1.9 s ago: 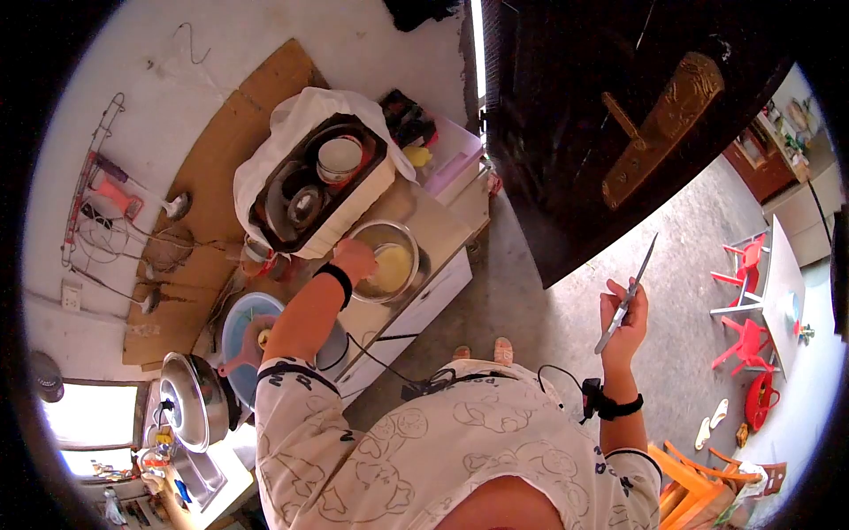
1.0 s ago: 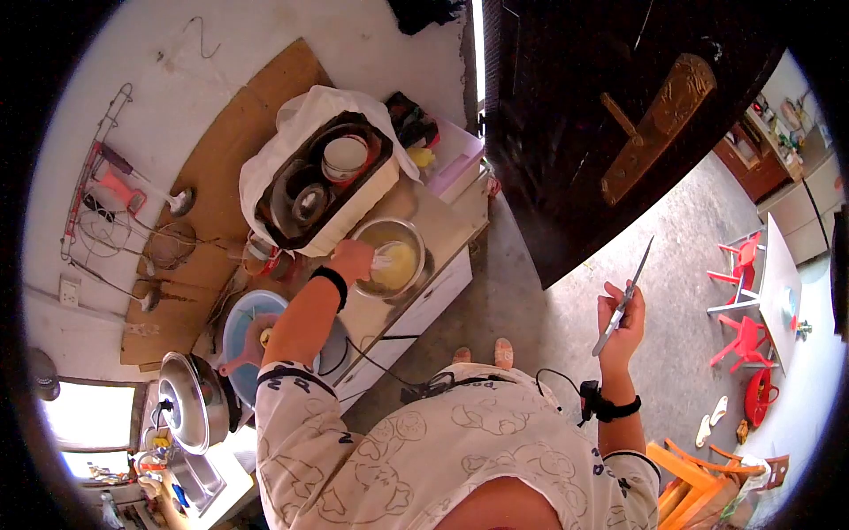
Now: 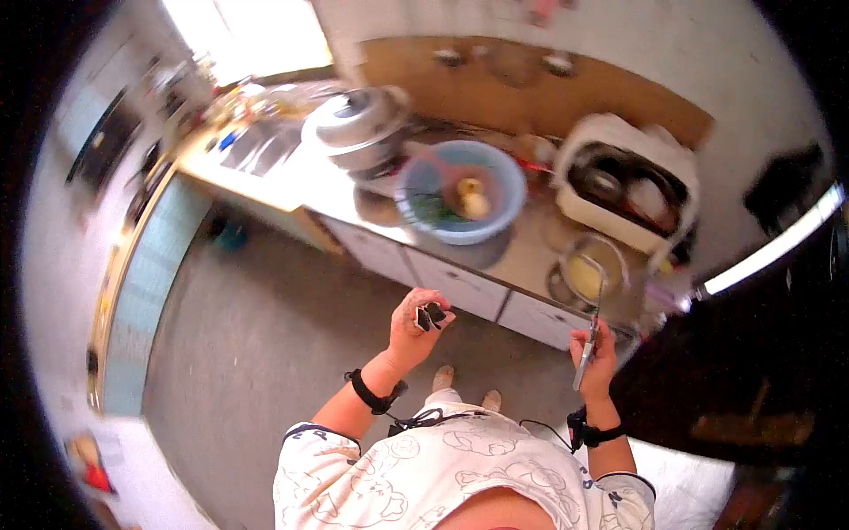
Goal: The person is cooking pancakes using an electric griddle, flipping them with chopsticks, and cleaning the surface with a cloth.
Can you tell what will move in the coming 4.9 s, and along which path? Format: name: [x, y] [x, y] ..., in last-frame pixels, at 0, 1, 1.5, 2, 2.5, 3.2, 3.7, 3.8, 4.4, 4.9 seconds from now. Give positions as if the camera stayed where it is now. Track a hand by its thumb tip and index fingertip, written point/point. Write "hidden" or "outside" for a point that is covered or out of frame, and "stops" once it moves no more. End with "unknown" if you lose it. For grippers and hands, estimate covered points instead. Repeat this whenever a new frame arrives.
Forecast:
silver kitchen scissors: [592, 334] [233, 260] [196, 228] [192, 191] [190, 173] [204, 166] [205, 161] stops
small red and white carton: [430, 317] [181, 333] [159, 297] [157, 240] [186, 230] hidden hidden hidden hidden hidden
left hand: [447, 312]/[440, 298] [188, 324]/[189, 327] [160, 292]/[165, 294] [158, 235]/[162, 240] [184, 228]/[188, 229] [202, 227]/[206, 233] [187, 244]/[187, 248] [186, 247]/[187, 250] [172, 251]/[177, 252] [174, 252]/[177, 256]
right hand: [569, 342]/[591, 318] [229, 268]/[227, 250] [192, 231]/[194, 221] [184, 197]/[188, 188] [182, 178]/[186, 171] [197, 172]/[201, 163] [201, 162]/[201, 155] [202, 161]/[202, 155] [184, 198]/[185, 198] [224, 230]/[225, 231]

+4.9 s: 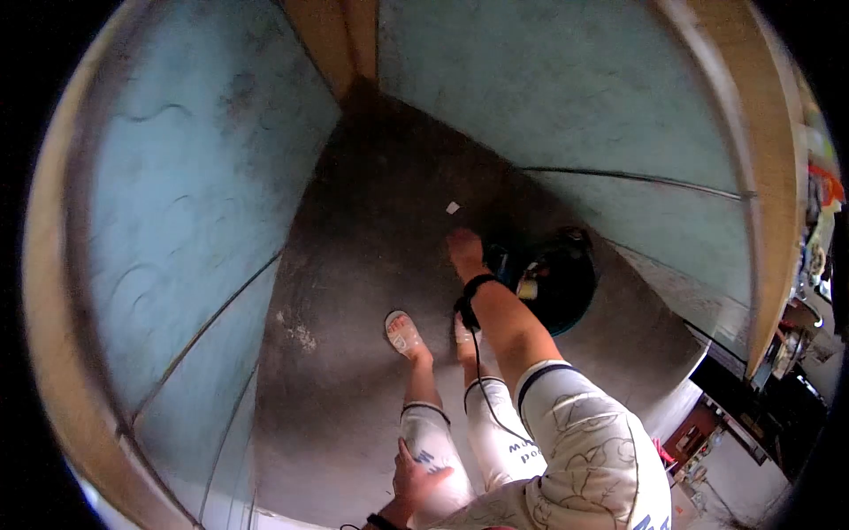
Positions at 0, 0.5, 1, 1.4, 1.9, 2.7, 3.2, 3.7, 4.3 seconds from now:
small white scrap: [452, 208] [439, 220] hidden hidden hidden hidden hidden hidden hidden
right hand: [450, 236]/[450, 236] [439, 226]/[445, 219] [555, 303]/[560, 289] [587, 474]/[579, 460] outside outside outside outside outside

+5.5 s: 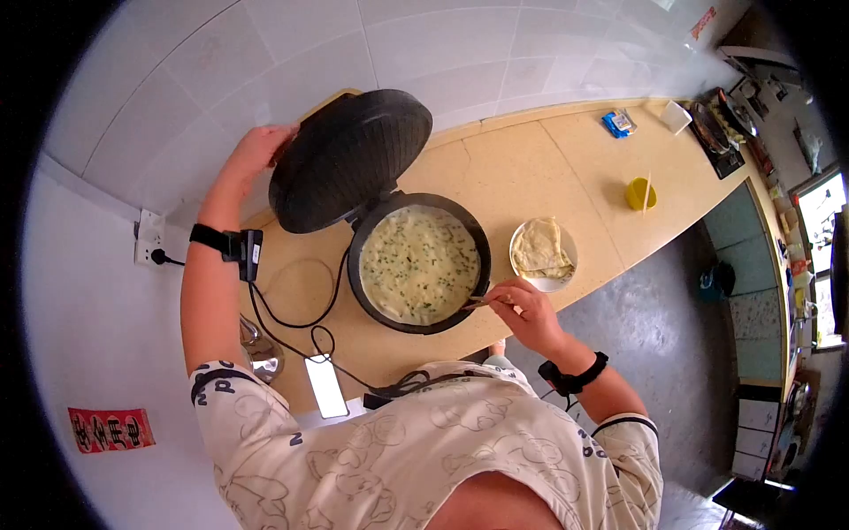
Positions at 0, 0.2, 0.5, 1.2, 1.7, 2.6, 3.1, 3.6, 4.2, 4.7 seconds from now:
pair of wooden chopsticks: [483, 301] [477, 306] [468, 303] [464, 317] [466, 311] [444, 305] [458, 253] [446, 266] [433, 297] [440, 287]
black electric griddle lid: [350, 159] [343, 151] [336, 144] stops
scallion pancake: [419, 264] [419, 264] [419, 264] [416, 259] [416, 262] [399, 263] [413, 245] [420, 248] [417, 270] [417, 268]
left hand: [294, 121]/[295, 144] [285, 107]/[290, 126] [264, 101]/[276, 114] [209, 138]/[223, 138] [245, 215]/[270, 219] [209, 280]/[233, 280] [200, 288]/[223, 288] [98, 374]/[114, 357] [133, 371]/[159, 368] [148, 340]/[172, 328]
right hand: [497, 301]/[493, 296] [483, 306]/[480, 301] [476, 319]/[478, 312] [483, 349]/[479, 338] [493, 343]/[478, 332] [463, 330]/[449, 325] [511, 258]/[501, 255] [468, 302]/[460, 295] [469, 344]/[452, 335] [479, 339]/[465, 328]

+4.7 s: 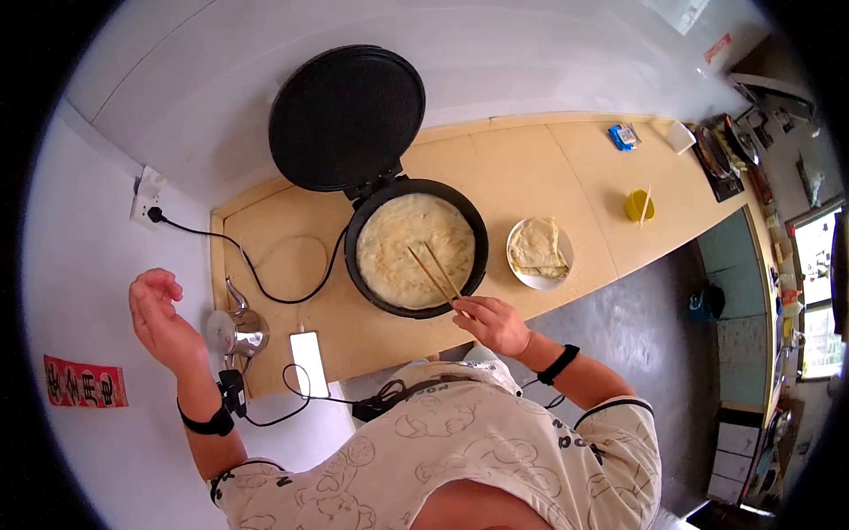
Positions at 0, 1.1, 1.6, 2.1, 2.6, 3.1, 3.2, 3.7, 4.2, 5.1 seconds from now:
pair of wooden chopsticks: [435, 274] [555, 250] [542, 262] [542, 262] [521, 249] [543, 218] [561, 188] [610, 184] [604, 189] hidden
scallion pancake: [415, 250] [448, 248] [448, 248] [448, 248] [448, 248] [448, 248] [448, 248] [448, 248] [448, 248] hidden
left hand: [136, 282]/[162, 275] [206, 221]/[230, 228] [559, 269]/[556, 282] [577, 282]/[568, 277] [557, 274]/[550, 273] [579, 244]/[574, 243] [595, 221]/[589, 220] [636, 198]/[628, 197] [637, 197]/[628, 197] [735, 248]/[729, 255]
right hand: [472, 325]/[459, 312] [541, 298]/[549, 278] [635, 348]/[643, 330] [679, 376]/[691, 365] [700, 375]/[709, 363] [702, 369]/[710, 359] [703, 373]/[710, 363] [705, 390]/[713, 382] [712, 379]/[721, 371] [755, 357]/[759, 357]

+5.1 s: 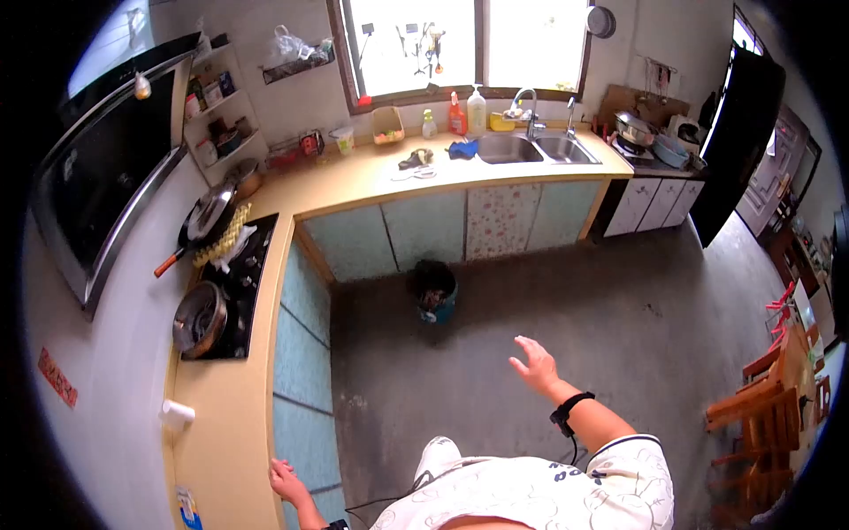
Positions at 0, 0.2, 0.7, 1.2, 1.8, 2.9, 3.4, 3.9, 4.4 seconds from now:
silver kitchen scissors: [415, 175] [415, 175] [415, 175] [415, 175] [415, 175] [479, 146] [607, 161] [680, 167] [708, 142]
blue cloth: [463, 150] [463, 150] [463, 150] [463, 150] [482, 176] [467, 170] stops
left hand: [272, 455]/[286, 462] [285, 385]/[297, 391] [345, 225]/[349, 233] [414, 188]/[413, 193] [436, 181]/[430, 179] [463, 131]/[465, 134] [596, 142]/[598, 147] [631, 152]/[632, 158] [649, 136]/[650, 140]
right hand: [513, 356]/[519, 335] [503, 309]/[509, 290] unknown

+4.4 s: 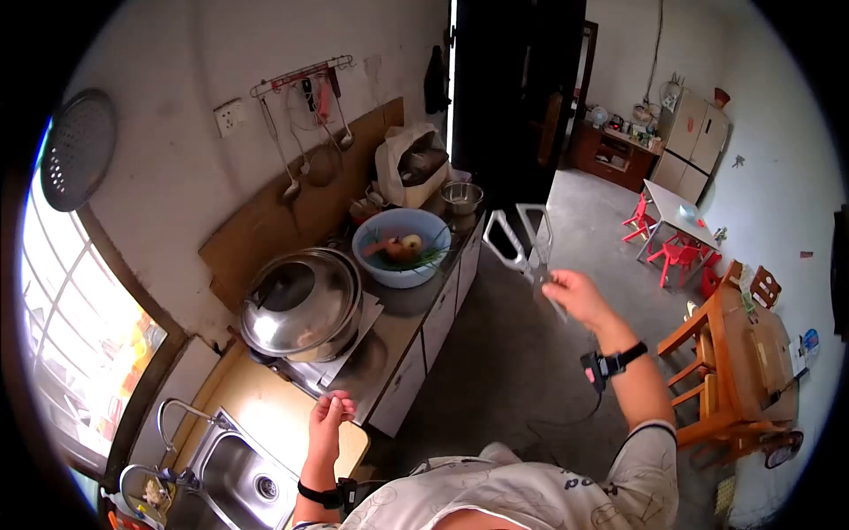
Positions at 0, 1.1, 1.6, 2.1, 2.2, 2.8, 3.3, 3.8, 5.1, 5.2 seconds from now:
silver kitchen scissors: [531, 265] hidden [358, 91] hidden hidden hidden hidden hidden hidden hidden

